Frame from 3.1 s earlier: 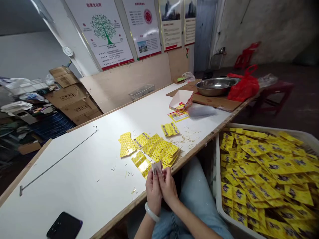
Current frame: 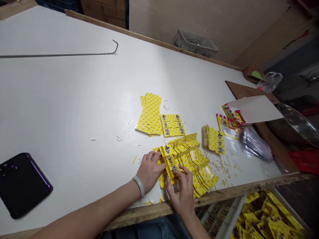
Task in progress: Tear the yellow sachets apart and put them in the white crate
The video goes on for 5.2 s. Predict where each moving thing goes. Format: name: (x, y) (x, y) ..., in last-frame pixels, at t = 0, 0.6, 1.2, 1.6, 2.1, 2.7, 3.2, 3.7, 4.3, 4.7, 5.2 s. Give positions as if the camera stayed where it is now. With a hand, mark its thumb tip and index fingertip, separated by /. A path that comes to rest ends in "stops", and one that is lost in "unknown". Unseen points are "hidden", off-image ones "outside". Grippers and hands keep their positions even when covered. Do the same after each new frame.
small yellow printed card with white back: (169, 161) (167, 164) (168, 163) (169, 164) (167, 166) (166, 161) (166, 164) (166, 166) (168, 168) (176, 165) (274, 221)
long yellow patterned strip: (162, 174) (163, 176) (164, 176) (164, 173) (167, 175) (165, 176) (166, 177) (167, 176) (168, 176) (175, 172) (271, 226)
left hand: (163, 168)/(164, 166) (159, 171)/(163, 170) (159, 170)/(162, 170) (165, 176)/(166, 170) (163, 174)/(168, 167) (159, 171)/(165, 167) (162, 170)/(166, 168) (161, 171)/(165, 170) (161, 170)/(165, 169) (162, 170)/(171, 167) unknown
right hand: (171, 180)/(173, 173) (171, 181)/(166, 178) (172, 180)/(168, 180) (170, 184)/(167, 178) (177, 178)/(174, 165) (172, 175)/(168, 169) (172, 173)/(167, 170) (176, 175)/(172, 162) (190, 167)/(182, 164) (189, 185)/(182, 171) outside/(276, 237)

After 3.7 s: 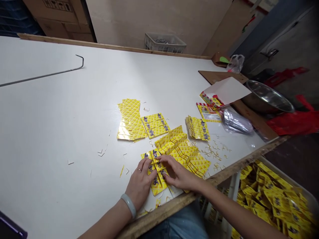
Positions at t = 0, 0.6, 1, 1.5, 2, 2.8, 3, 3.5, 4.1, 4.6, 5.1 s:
small yellow printed card with white back: (155, 169) (158, 170) (162, 166) (264, 190) outside hidden hidden hidden hidden hidden hidden
long yellow patterned strip: (157, 179) (158, 178) (160, 173) (261, 196) outside hidden hidden hidden hidden hidden hidden
long yellow patterned strip: hidden hidden hidden hidden hidden (193, 150) (196, 150) (157, 169) (145, 163) stops
right hand: (166, 176)/(159, 163) (178, 163)/(170, 162) (175, 183)/(169, 170) (272, 208)/(269, 205) outside (198, 148)/(201, 152) (205, 146)/(212, 155) (168, 161)/(174, 172) (153, 173)/(148, 168) (151, 172)/(147, 168) (151, 164)/(149, 167)

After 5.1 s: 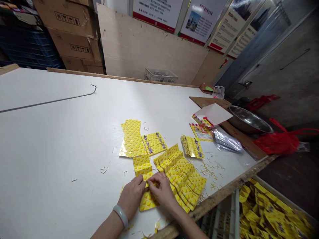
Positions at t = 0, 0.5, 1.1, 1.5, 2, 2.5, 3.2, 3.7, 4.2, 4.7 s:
long yellow patterned strip: (145, 181) (149, 185) (150, 199) (151, 200) (151, 200) (150, 199) (148, 188) (149, 189) (150, 190) (152, 184)
small yellow printed card with white back: hidden hidden hidden hidden hidden hidden (192, 145) (192, 145) (191, 146) (130, 172)
left hand: (146, 186)/(146, 189) (150, 195)/(148, 195) (145, 178)/(142, 181) (143, 178)/(142, 181) (142, 178)/(142, 182) (143, 179)/(142, 181) (139, 172)/(139, 167) (139, 174)/(143, 167) (138, 174)/(142, 164) (121, 168)/(133, 162)
right hand: (150, 181)/(148, 184) (156, 179)/(160, 186) (151, 181)/(147, 176) (151, 181)/(146, 177) (149, 176)/(148, 177) (154, 170)/(153, 175) (192, 148)/(194, 153) (191, 148)/(194, 153) (194, 147)/(195, 153) (130, 187)/(135, 196)

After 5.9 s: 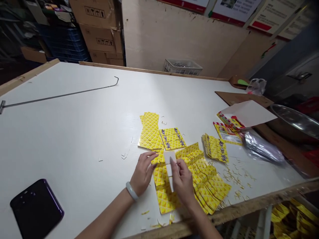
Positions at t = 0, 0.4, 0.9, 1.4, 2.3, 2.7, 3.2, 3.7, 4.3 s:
long yellow patterned strip: (163, 183) (165, 186) (165, 191) (171, 194) (163, 184) (163, 186) (163, 186) (164, 180) (165, 184)
small yellow printed card with white back: (169, 166) (166, 160) (158, 161) (160, 161) (165, 170) (167, 171) (167, 170) (168, 173) (167, 174)
left hand: (156, 166)/(159, 156) (158, 166)/(158, 169) (157, 166)/(158, 168) (165, 183)/(162, 175) (163, 176)/(163, 177) (163, 179)/(164, 181) (162, 181)/(167, 181) (165, 184)/(166, 180) (162, 181)/(166, 180)
right hand: (171, 164)/(171, 168) (167, 161)/(170, 165) (161, 163)/(163, 165) (163, 163)/(164, 163) (166, 177)/(173, 160) (170, 189)/(170, 194) (171, 188)/(171, 194) (171, 196)/(171, 186) (176, 188)/(169, 183)

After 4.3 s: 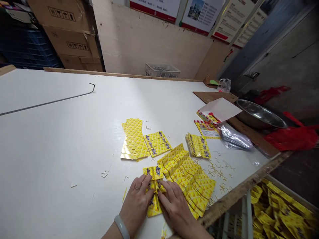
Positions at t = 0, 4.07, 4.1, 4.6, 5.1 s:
long yellow patterned strip: hidden (205, 171) (205, 171) (199, 174) (195, 169)
right hand: (165, 198)/(158, 193) (209, 175)/(216, 175) (208, 175)/(216, 175) (208, 174)/(215, 180) (208, 171)/(212, 182)

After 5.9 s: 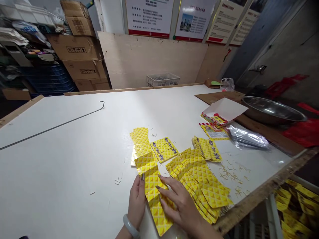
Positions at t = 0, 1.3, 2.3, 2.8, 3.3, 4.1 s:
long yellow patterned strip: (154, 191) (158, 188) (162, 203) (166, 201) (165, 202) (157, 195)
left hand: (144, 178)/(147, 173) (155, 187)/(146, 173) (156, 191)/(157, 195) (160, 197)/(162, 200) (157, 191)/(159, 183) (148, 184)/(146, 175)
right hand: (166, 199)/(158, 191) (164, 192)/(162, 192) (166, 184)/(161, 180) (165, 175)/(166, 181) (167, 192)/(162, 177) (208, 156)/(218, 164)

